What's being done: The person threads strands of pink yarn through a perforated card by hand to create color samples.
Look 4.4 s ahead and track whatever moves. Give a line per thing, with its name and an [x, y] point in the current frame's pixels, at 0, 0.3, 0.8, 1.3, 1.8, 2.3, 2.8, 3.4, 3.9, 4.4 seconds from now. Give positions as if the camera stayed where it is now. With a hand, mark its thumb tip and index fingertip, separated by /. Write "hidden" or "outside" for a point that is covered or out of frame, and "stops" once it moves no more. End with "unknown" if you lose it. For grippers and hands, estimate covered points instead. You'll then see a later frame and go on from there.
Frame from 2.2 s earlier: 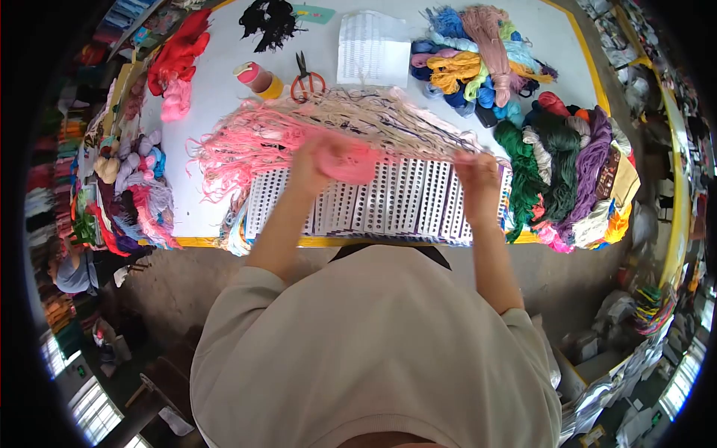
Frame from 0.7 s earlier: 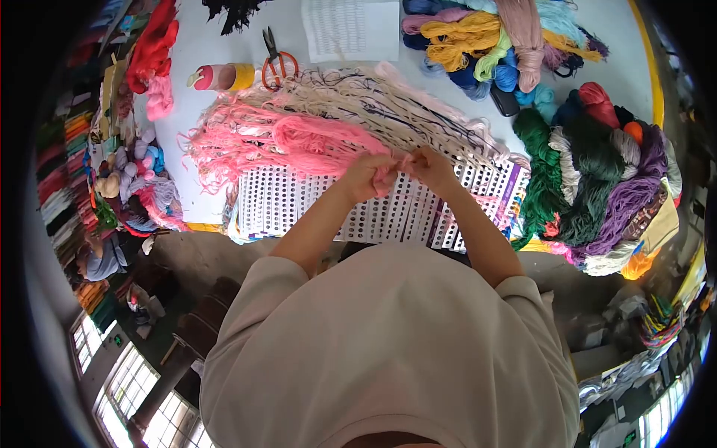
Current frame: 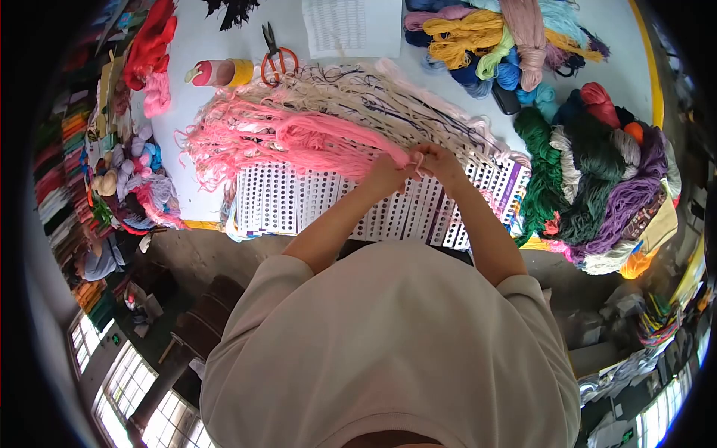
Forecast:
pink yarn bundle: [334, 140] [330, 142] [281, 166] [308, 234] [288, 256] [282, 260] [288, 257] [304, 253] [312, 187] [272, 158]
left hand: [416, 166]/[417, 168] [341, 148]/[344, 151] [278, 147]/[296, 140] [312, 231]/[350, 215] [301, 265]/[329, 254] [293, 274]/[322, 260] [296, 269]/[327, 257] [318, 258]/[346, 247] [255, 163]/[253, 173] [290, 150]/[298, 147]
right hand: [415, 155]/[413, 155] [406, 171]/[415, 159] [395, 173]/[404, 159] [349, 244]/[347, 238] [338, 266]/[334, 259] [334, 270]/[330, 263] [337, 265]/[338, 260] [353, 265]/[355, 262] [562, 245]/[559, 239] [548, 212]/[550, 205]

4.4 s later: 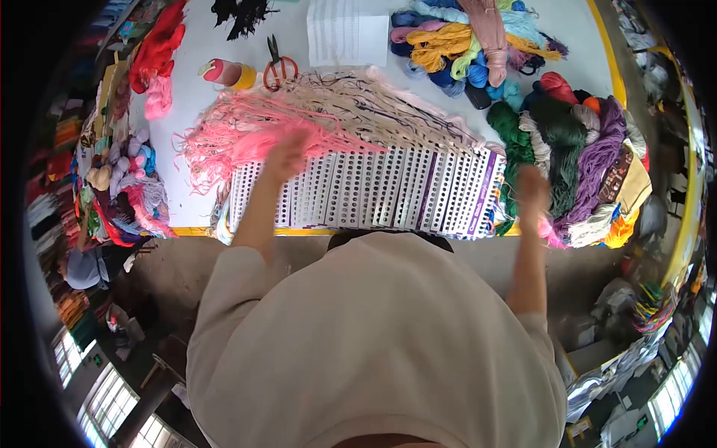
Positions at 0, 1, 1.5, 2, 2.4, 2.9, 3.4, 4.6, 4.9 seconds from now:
pink yarn bundle: [274, 142] [335, 128] [294, 122] [325, 155] [303, 173] [301, 184] [312, 174] [334, 158] [304, 138]
left hand: [292, 136]/[299, 134] [403, 147]/[405, 153] [255, 104]/[259, 112] [317, 132]/[354, 126] [315, 156]/[357, 148] [324, 170]/[376, 161] [342, 168]/[384, 155] [347, 140]/[369, 125] [219, 126]/[219, 129]
right hand: [526, 182]/[526, 177] [407, 149]/[410, 151] [402, 159]/[409, 156] [367, 154]/[368, 141] [360, 177]/[355, 170] [354, 190]/[350, 187] [360, 180]/[357, 175] [423, 165]/[416, 164] [581, 229]/[579, 230]

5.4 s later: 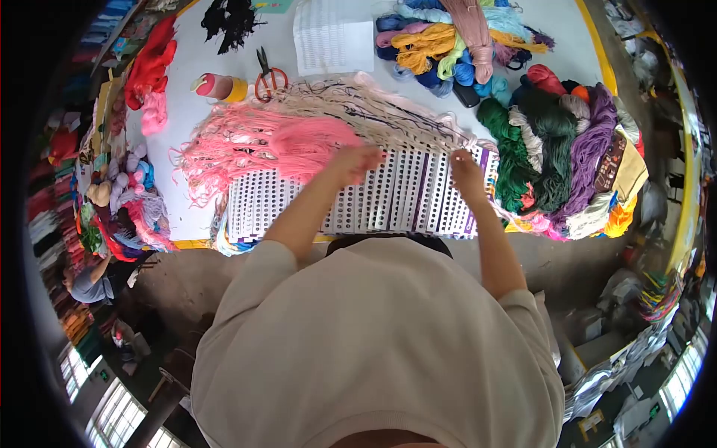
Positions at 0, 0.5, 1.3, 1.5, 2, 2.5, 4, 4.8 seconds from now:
pink yarn bundle: [314, 146] [332, 143] [326, 143] [301, 136] [317, 165] [300, 203] [307, 176] [339, 141]
left hand: [368, 146]/[373, 149] [405, 155]/[403, 159] [312, 122]/[312, 126] [258, 110]/[261, 113] [334, 145]/[372, 141] [305, 185]/[346, 175] [275, 145]/[279, 153] [407, 156]/[403, 162]
right hand: [459, 163]/[457, 159] [410, 153]/[413, 153] [406, 166]/[411, 156] [404, 167]/[410, 158] [369, 169]/[366, 161] [355, 201]/[352, 201] [446, 208]/[443, 202] [423, 155]/[425, 153]

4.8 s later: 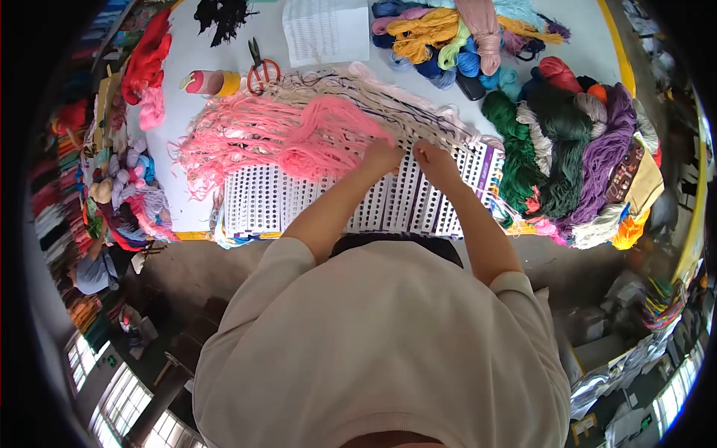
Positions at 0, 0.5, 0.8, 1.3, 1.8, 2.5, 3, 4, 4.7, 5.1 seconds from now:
pink yarn bundle: [330, 137] [336, 133] [340, 132] [300, 131] [316, 168] [310, 164] [289, 139] [337, 135] [336, 136] [300, 140]
left hand: [403, 153]/[399, 159] [396, 150]/[397, 155] [411, 157]/[416, 161] [260, 108]/[261, 117] [316, 144]/[358, 132] [256, 136]/[266, 136] [314, 135]/[325, 132] [389, 138]/[390, 144] [376, 141]/[373, 145] [269, 112]/[276, 109]
right hand: [420, 153]/[422, 151] [414, 152]/[419, 151] [413, 153]/[414, 149] [409, 164]/[417, 154] [372, 167]/[372, 158] [521, 199]/[513, 203] [530, 198]/[530, 190] [423, 152]/[429, 155] [420, 162]/[426, 155] [416, 166]/[423, 157]

